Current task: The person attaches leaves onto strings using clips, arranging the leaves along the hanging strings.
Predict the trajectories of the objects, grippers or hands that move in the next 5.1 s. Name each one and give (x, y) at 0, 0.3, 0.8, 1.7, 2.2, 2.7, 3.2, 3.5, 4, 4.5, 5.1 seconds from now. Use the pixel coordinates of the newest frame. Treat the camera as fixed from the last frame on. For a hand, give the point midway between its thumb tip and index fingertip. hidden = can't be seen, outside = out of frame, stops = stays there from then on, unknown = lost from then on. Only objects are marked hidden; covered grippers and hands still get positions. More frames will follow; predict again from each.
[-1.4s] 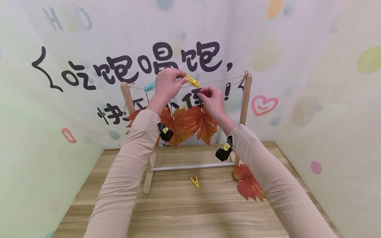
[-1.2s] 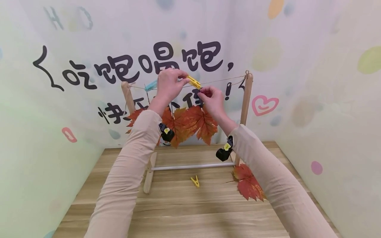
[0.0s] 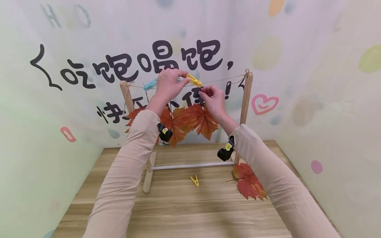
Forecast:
red-orange maple leaf: (249, 182) (249, 182) (249, 182) (249, 182) (249, 182) (249, 182) (249, 182) (254, 181) (255, 185) (250, 197) (246, 201)
left hand: (189, 77) (188, 77) (187, 74) (194, 118) (197, 145) (197, 160) (191, 168) (188, 173) (185, 178) (188, 180) (193, 180)
right hand: (200, 91) (200, 92) (205, 94) (212, 129) (218, 153) (224, 169) (225, 178) (227, 179) (225, 183) (221, 181) (220, 180)

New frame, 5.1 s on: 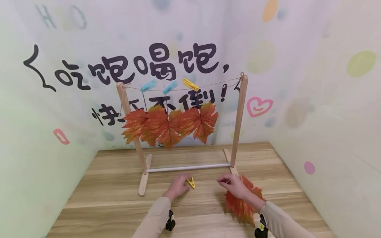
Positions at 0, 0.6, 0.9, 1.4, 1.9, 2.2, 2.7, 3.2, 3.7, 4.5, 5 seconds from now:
yellow clothespin: (191, 183) (192, 189) (191, 190) (190, 190) (186, 176) (185, 165) (192, 140) (188, 107) (200, 90) (200, 81) (207, 79)
red-orange maple leaf: (243, 200) (243, 204) (242, 207) (242, 208) (239, 199) (237, 194) (231, 174) (229, 155) (223, 140) (223, 128) (219, 125)
left hand: (189, 182) (191, 187) (187, 190) (185, 191) (181, 177) (181, 166) (186, 140) (182, 108) (193, 91) (196, 80) (201, 78)
right hand: (217, 182) (216, 185) (217, 185) (218, 179) (217, 171) (218, 166) (217, 147) (216, 129) (218, 108) (219, 93) (217, 92)

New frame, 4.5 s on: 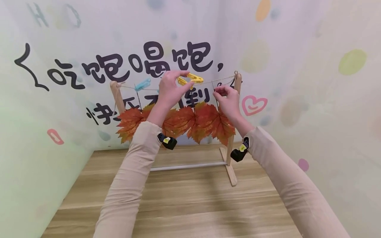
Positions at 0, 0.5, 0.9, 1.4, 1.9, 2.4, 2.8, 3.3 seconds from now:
yellow clothespin: (195, 79) (201, 77) (201, 78) (204, 78) (205, 79) stops
left hand: (191, 77) (195, 76) (195, 75) (198, 74) (199, 76) (201, 77) (199, 76) (192, 79)

